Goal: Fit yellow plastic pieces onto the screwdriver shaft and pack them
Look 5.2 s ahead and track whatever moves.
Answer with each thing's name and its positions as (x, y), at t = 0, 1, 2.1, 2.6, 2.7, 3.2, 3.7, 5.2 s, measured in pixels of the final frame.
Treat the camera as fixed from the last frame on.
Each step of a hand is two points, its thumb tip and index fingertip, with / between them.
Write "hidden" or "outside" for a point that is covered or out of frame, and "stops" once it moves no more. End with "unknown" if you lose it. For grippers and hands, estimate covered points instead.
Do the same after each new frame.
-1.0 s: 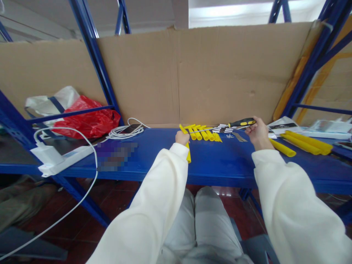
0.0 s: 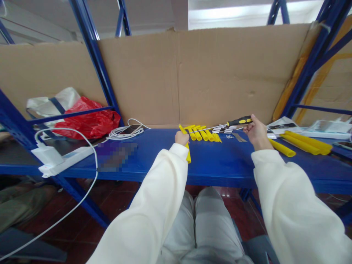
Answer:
black and yellow screwdriver: (229, 123) (224, 134) (212, 142) stops
yellow plastic T-shaped scraper: (186, 141) (186, 141) (190, 130) stops
yellow plastic T-shaped scraper: (216, 136) (216, 136) (216, 136) (216, 136) (216, 136) (216, 136) (216, 136) (208, 133)
thin metal blade strip: hidden hidden hidden hidden hidden (230, 137) (228, 133) (210, 130)
left hand: (186, 136)/(189, 137) (186, 134)/(188, 134) (197, 138)/(203, 126) (199, 142)/(209, 137) (199, 142)/(208, 136) (200, 140)/(208, 134) (200, 140)/(206, 135) (202, 140)/(209, 134)
right hand: (249, 109)/(254, 122) (236, 125)/(240, 126) (235, 135)/(233, 137) (231, 140)/(227, 138) (232, 140)/(226, 138) (231, 140)/(227, 139) (227, 135)/(226, 136) (211, 136)/(211, 137)

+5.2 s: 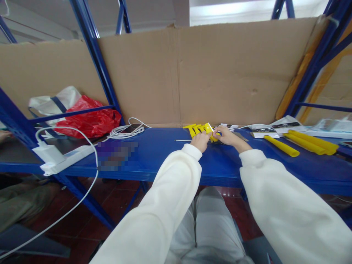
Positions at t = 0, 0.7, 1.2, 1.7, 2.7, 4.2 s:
yellow plastic T-shaped scraper: (210, 132) (210, 131) (211, 131) (213, 134) (217, 135) (217, 135)
right hand: (213, 135)/(213, 136) (210, 134)/(214, 136) (211, 130)/(217, 134) (211, 132)/(215, 136) (239, 137)/(236, 135) (237, 139)/(233, 138)

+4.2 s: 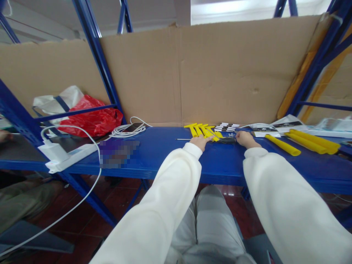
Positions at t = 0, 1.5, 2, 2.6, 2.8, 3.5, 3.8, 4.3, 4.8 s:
yellow plastic T-shaped scraper: (217, 134) (217, 134) (217, 134) (210, 128) (204, 136) (207, 141) stops
left hand: (202, 144)/(213, 135) (202, 144)/(213, 135) (202, 144)/(213, 136) (204, 136)/(210, 122) (209, 138)/(204, 122) (214, 142)/(210, 128) (215, 143)/(211, 128) (216, 142)/(213, 127) (218, 144)/(217, 128)
right hand: (238, 138)/(234, 137) (236, 138)/(233, 139) (237, 139)/(233, 139) (232, 130)/(231, 129) (224, 125)/(226, 125) (212, 127)/(218, 127) (212, 127)/(218, 126) (214, 125)/(216, 127) (218, 127)/(218, 129)

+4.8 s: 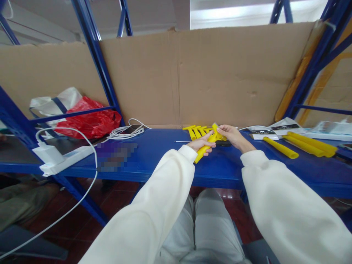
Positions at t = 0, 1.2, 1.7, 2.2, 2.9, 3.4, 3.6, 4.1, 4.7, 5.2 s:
black and yellow screwdriver: (217, 143) (217, 143) (213, 143) (223, 129) (247, 128) (248, 125) (247, 125) (247, 124) (246, 124) (245, 121)
yellow plastic T-shaped scraper: (207, 143) (202, 137) (197, 140) stops
left hand: (216, 146)/(216, 130) (209, 136)/(203, 123) (203, 137)/(195, 127) stops
right hand: (216, 129)/(216, 131) (216, 128)/(220, 131) (222, 148)/(225, 143) (234, 117)/(243, 125) (272, 118)/(268, 118) (271, 115)/(267, 120) (271, 119)/(268, 121) (273, 119)/(267, 121) (272, 118)/(267, 120) (274, 117)/(265, 118)

